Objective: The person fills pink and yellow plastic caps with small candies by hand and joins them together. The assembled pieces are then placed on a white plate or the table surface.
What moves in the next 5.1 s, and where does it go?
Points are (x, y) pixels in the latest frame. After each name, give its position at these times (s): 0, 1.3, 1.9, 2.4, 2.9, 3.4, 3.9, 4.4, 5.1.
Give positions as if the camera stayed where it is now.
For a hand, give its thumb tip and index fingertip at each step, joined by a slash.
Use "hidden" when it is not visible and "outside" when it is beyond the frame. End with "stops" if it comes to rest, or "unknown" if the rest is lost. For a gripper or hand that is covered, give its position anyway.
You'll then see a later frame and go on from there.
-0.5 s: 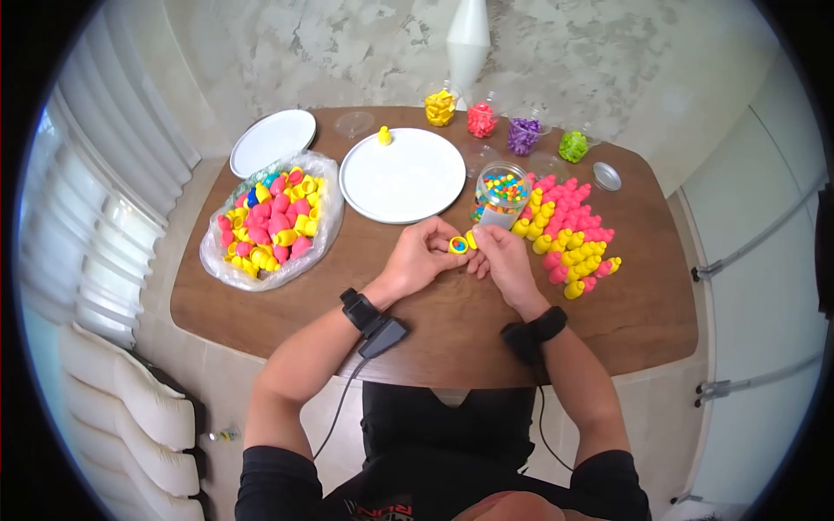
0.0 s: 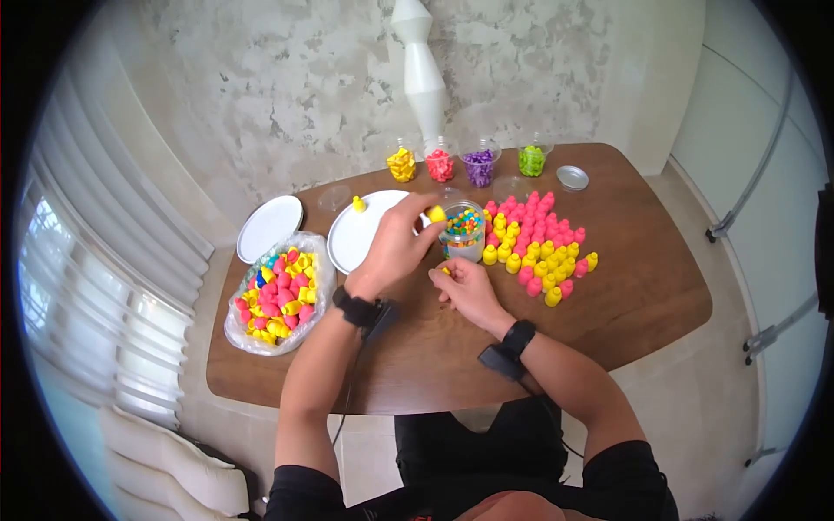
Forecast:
yellow plastic duck body: (437, 214) (434, 290) (433, 292) (483, 273) hidden hidden hidden hidden hidden
small yellow plastic cap: (446, 271) (439, 284) (434, 286) (481, 269) hidden hidden hidden hidden hidden
yellow plastic duck body: (360, 206) (360, 206) (360, 206) (360, 206) (360, 206) (368, 214) (439, 277) (435, 284) (449, 216)
small yellow plastic cap: (357, 199) (357, 199) (357, 199) (357, 199) (357, 199) (395, 234) (439, 275) (450, 272) (438, 268)
left hand: (441, 226)/(439, 203) (431, 298)/(420, 263) (430, 301)/(430, 277) (417, 279)/(420, 267) (363, 231)/(360, 222) (370, 218)/(370, 203) (438, 288)/(432, 261) (442, 292)/(435, 283) (451, 223)/(449, 205)
right hand: (432, 272)/(436, 277) (430, 295)/(429, 284) (429, 297)/(437, 305) (432, 273)/(435, 284) (441, 270)/(454, 288) (437, 282)/(451, 294) (433, 283)/(443, 276) (437, 274)/(440, 278) (434, 272)/(443, 272)

